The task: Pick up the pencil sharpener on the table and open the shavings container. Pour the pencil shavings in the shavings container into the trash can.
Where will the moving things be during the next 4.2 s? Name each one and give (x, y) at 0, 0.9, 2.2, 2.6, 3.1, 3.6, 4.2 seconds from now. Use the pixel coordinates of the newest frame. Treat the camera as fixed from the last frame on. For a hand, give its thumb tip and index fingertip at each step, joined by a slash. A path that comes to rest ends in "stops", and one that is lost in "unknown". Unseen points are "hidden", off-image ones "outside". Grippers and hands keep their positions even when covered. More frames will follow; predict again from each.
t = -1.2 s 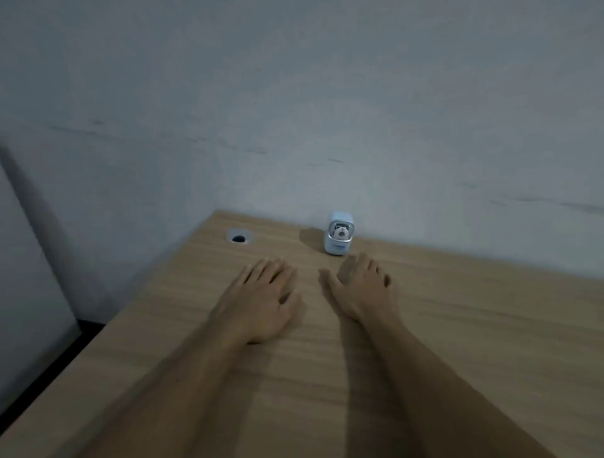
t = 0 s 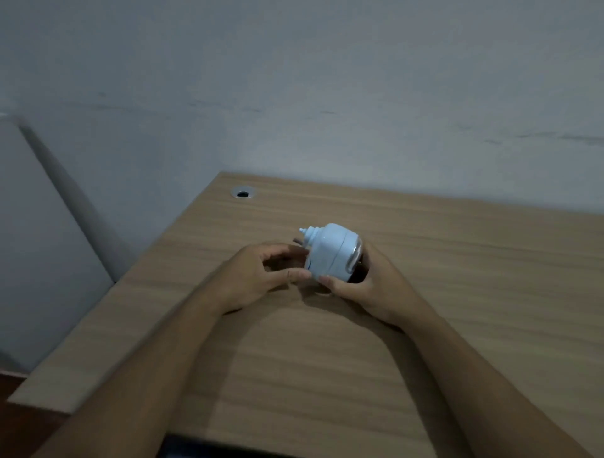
light blue pencil sharpener: (333, 252) (330, 292) (306, 313) stops
translucent blue shavings container: (311, 263) (265, 313) outside outside outside outside outside
left hand: (308, 275)/(311, 255) (250, 334)/(251, 290) outside outside outside outside outside
right hand: (324, 281)/(332, 240) (328, 327)/(327, 271) outside outside outside outside outside

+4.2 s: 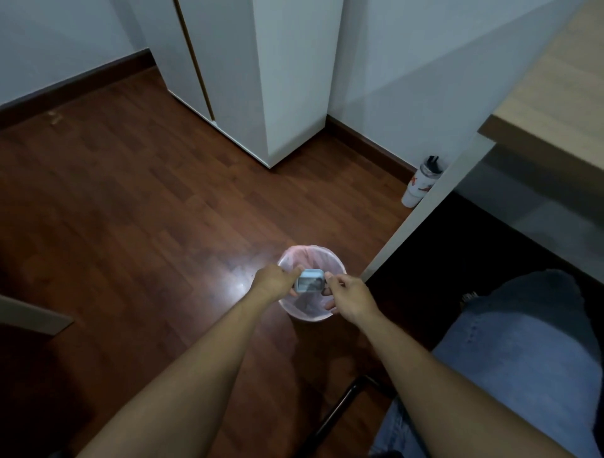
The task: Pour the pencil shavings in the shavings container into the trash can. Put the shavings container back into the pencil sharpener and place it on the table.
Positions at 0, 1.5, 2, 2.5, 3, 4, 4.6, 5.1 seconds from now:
translucent blue shavings container: (311, 280) (325, 175) (491, 9) outside outside outside hidden hidden
left hand: (302, 266)/(292, 286) (317, 190)/(318, 162) (475, 15)/outside outside outside outside outside outside
right hand: (330, 273)/(324, 286) (332, 185)/(344, 158) outside outside outside outside outside outside

